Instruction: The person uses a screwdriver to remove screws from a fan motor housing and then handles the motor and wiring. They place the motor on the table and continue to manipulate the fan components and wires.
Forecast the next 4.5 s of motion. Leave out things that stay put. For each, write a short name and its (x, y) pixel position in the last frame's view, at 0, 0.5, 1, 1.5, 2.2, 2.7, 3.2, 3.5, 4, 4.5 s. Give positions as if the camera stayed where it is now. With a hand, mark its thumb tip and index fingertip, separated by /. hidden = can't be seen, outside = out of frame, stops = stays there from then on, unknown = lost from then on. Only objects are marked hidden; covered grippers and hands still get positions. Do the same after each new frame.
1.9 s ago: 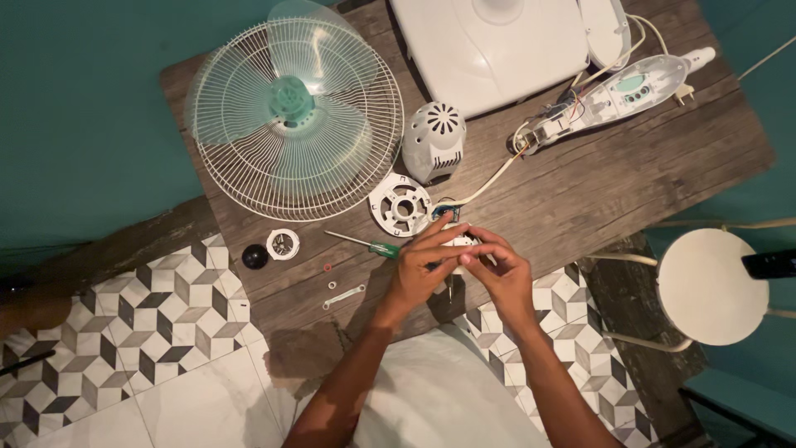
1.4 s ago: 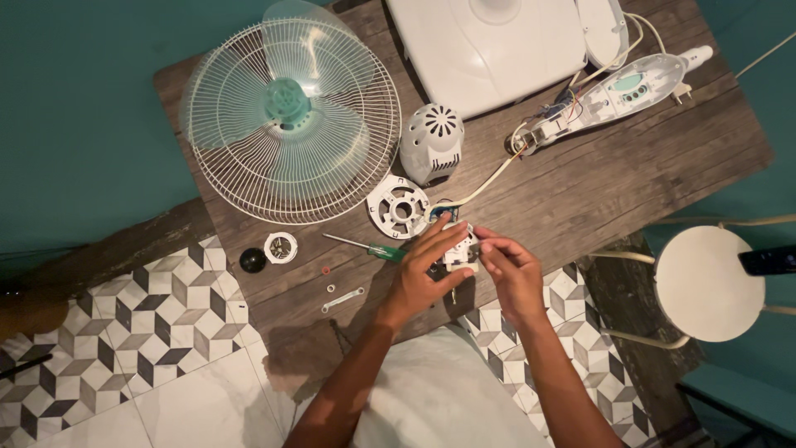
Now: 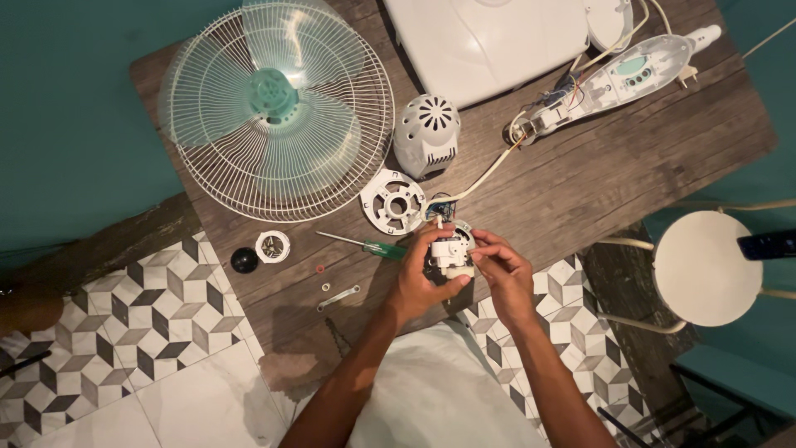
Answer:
fan motor with white gearbox and wires: (451, 253) (454, 251) (455, 250) (454, 250) (455, 251) (456, 252) (462, 247) (464, 242) (458, 232) (444, 232)
green-handled screwdriver: (364, 245) (364, 245) (364, 245) (364, 245) (364, 245) (364, 245) (364, 245) (343, 231) (326, 233) (491, 162)
left hand: (466, 280)/(447, 232) (471, 277)/(450, 230) (472, 276)/(453, 231) (471, 274)/(451, 227) (471, 275)/(454, 228) (473, 276)/(455, 228) (479, 279)/(464, 229) (485, 269)/(465, 222) (480, 253)/(451, 210) (463, 245)/(427, 211)
right hand: (477, 258)/(476, 253) (473, 255)/(475, 251) (475, 256)/(476, 250) (477, 262)/(472, 246) (478, 261)/(474, 245) (477, 263)/(471, 245) (455, 227)/(449, 212) (367, 243)/(367, 237) (338, 242)/(337, 230) (503, 146)/(501, 123)

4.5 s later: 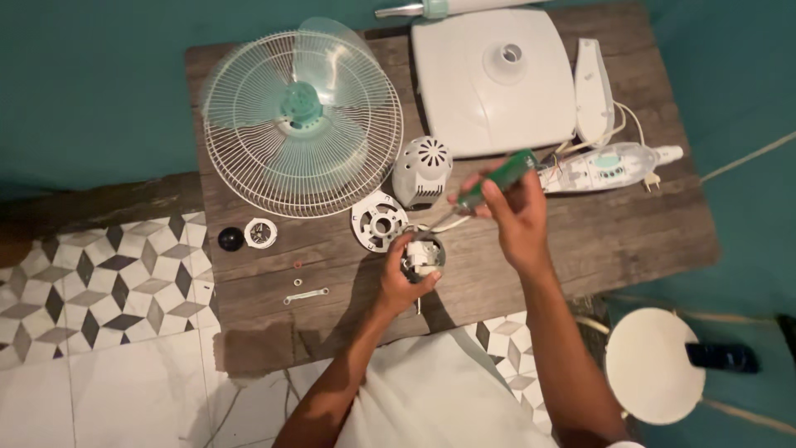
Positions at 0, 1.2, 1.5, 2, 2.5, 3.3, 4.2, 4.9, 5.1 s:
fan motor with white gearbox and wires: (423, 256) (427, 262) (425, 262) (421, 260) (414, 258) (417, 262) (414, 258) (407, 262) (410, 267)
green-handled screwdriver: (473, 197) (474, 236) (474, 237) (464, 250) (465, 250) (457, 231) (453, 234) (496, 214) (473, 213)
left hand: (437, 274)/(412, 234) (441, 280)/(422, 242) (441, 278)/(421, 240) (437, 274)/(417, 238) (435, 267)/(412, 235) (440, 267)/(412, 238) (435, 266)/(408, 237) (431, 279)/(393, 242) (437, 286)/(398, 247)
right hand: (485, 186)/(488, 168) (473, 245)/(479, 210) (474, 242)/(480, 210) (458, 266)/(451, 229) (463, 270)/(468, 241) (446, 265)/(446, 243) (448, 262)/(444, 235) (498, 191)/(480, 190) (499, 182)/(466, 200)

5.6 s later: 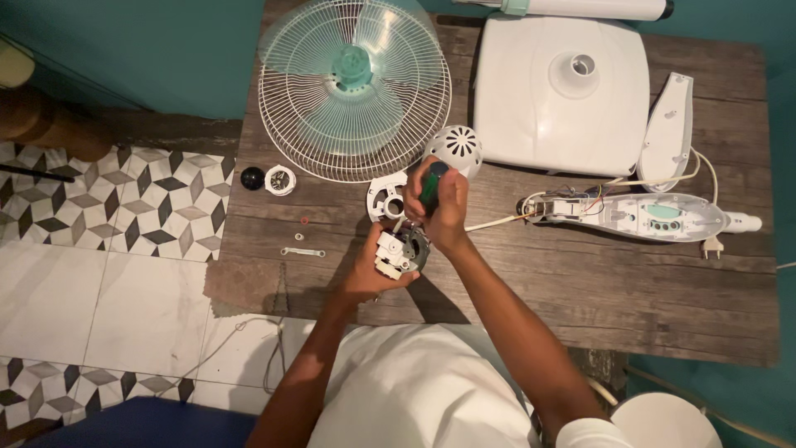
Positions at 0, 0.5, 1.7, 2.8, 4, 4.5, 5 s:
fan motor with white gearbox and wires: (400, 251) (402, 251) (401, 250) (403, 247) (410, 245) stops
green-handled screwdriver: (424, 199) (413, 196) (405, 191) (405, 211) (424, 200) (430, 204) (437, 201)
left hand: (416, 276)/(400, 224) (417, 276)/(400, 221) (415, 274)/(401, 218) (415, 276)/(404, 223) (425, 274)/(407, 213) (427, 275)/(416, 219) (421, 273)/(406, 219)
right hand: (457, 171)/(422, 193) (435, 168)/(408, 191) (425, 162)/(391, 185) (389, 225)/(375, 180) (397, 216)/(418, 181) (415, 223)/(419, 185) (424, 212)/(423, 182)

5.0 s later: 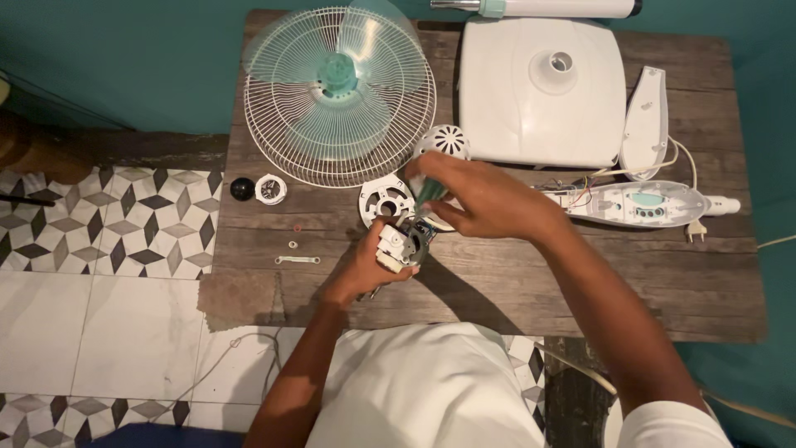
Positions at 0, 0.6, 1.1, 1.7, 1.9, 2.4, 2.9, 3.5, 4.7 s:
fan motor with white gearbox and wires: (402, 245) (402, 246) (405, 244) (406, 243) (405, 242) (408, 242) (405, 243) (429, 250) (431, 266)
green-handled screwdriver: (424, 198) (419, 201) (420, 198) (416, 204) (405, 205) (402, 203) (396, 203) (445, 222) (490, 287)
left hand: (412, 272)/(394, 219) (415, 273)/(393, 215) (415, 270)/(402, 220) (422, 263)/(389, 216) (423, 264)/(387, 221) (424, 266)/(388, 220) (423, 266)/(386, 224) (440, 276)/(423, 222) (430, 289)/(435, 248)
right hand: (412, 209)/(409, 179) (409, 211)/(421, 174) (405, 209)/(428, 175) (417, 196)/(425, 165) (406, 197)/(410, 170) (395, 210)/(389, 164) (398, 202)/(401, 172) (465, 230)/(441, 220) (495, 299)/(500, 281)

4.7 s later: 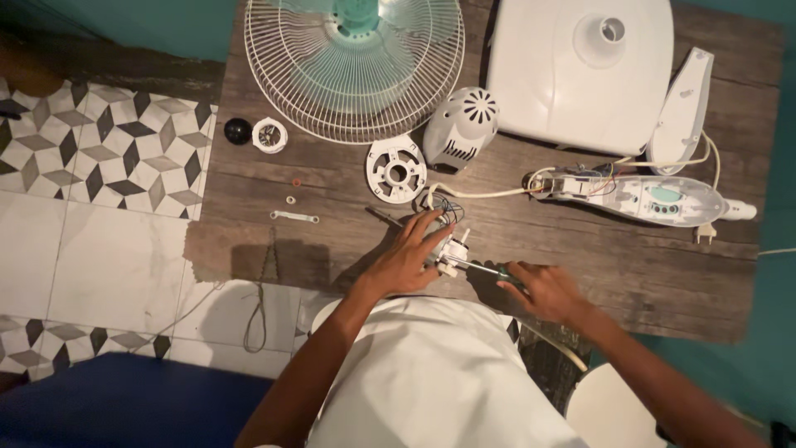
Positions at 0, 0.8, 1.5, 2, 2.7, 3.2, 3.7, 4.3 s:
fan motor with white gearbox and wires: (442, 246) (431, 263) (437, 274) (433, 271) (431, 268) (432, 267) (434, 272) (434, 273)
green-handled screwdriver: (498, 273) (465, 310) (473, 333) (464, 323) (468, 324) (467, 325) (470, 326) (469, 331)
left hand: (437, 269)/(449, 228) (443, 235)/(434, 225) (446, 244)/(438, 235) stops
right hand: (502, 286)/(508, 267) (468, 331)/(468, 301) (470, 342)/(477, 328) (465, 325)/(465, 334) (465, 335)/(473, 330) (463, 335)/(467, 330) (466, 328)/(473, 338) (473, 323)/(486, 354)

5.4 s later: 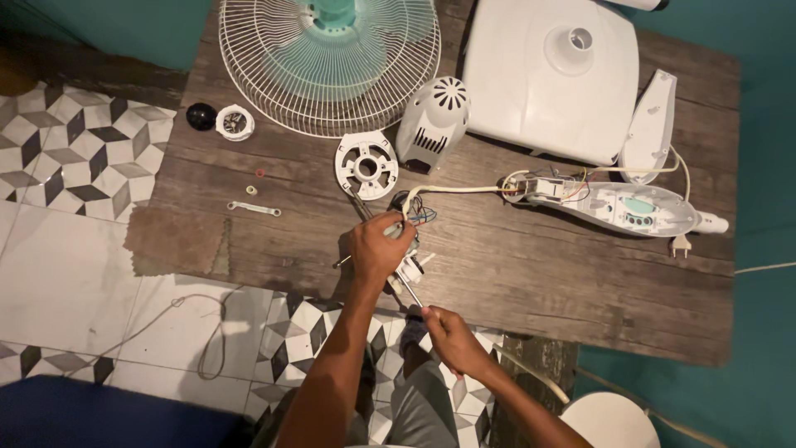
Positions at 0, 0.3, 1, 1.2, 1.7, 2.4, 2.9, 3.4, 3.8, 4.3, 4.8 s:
green-handled screwdriver: (424, 310) (425, 312) (472, 338) (471, 322) (443, 318) (444, 299) (443, 296) (445, 302) (449, 295) (450, 301) (452, 293)
left hand: (410, 222)/(403, 215) (410, 223)/(402, 215) (410, 222)/(399, 215) (419, 245)/(415, 225) (427, 254)/(401, 230) (412, 231)/(393, 218) stops
right hand: (426, 310)/(429, 334) (428, 308)/(432, 338) (463, 339)/(463, 347) (460, 327)/(463, 325) (438, 324)/(436, 318) (442, 304)/(440, 304) (443, 304)/(439, 305) (448, 300)/(437, 310) (441, 301)/(446, 297) (448, 301)/(450, 308) (455, 293)/(451, 304)

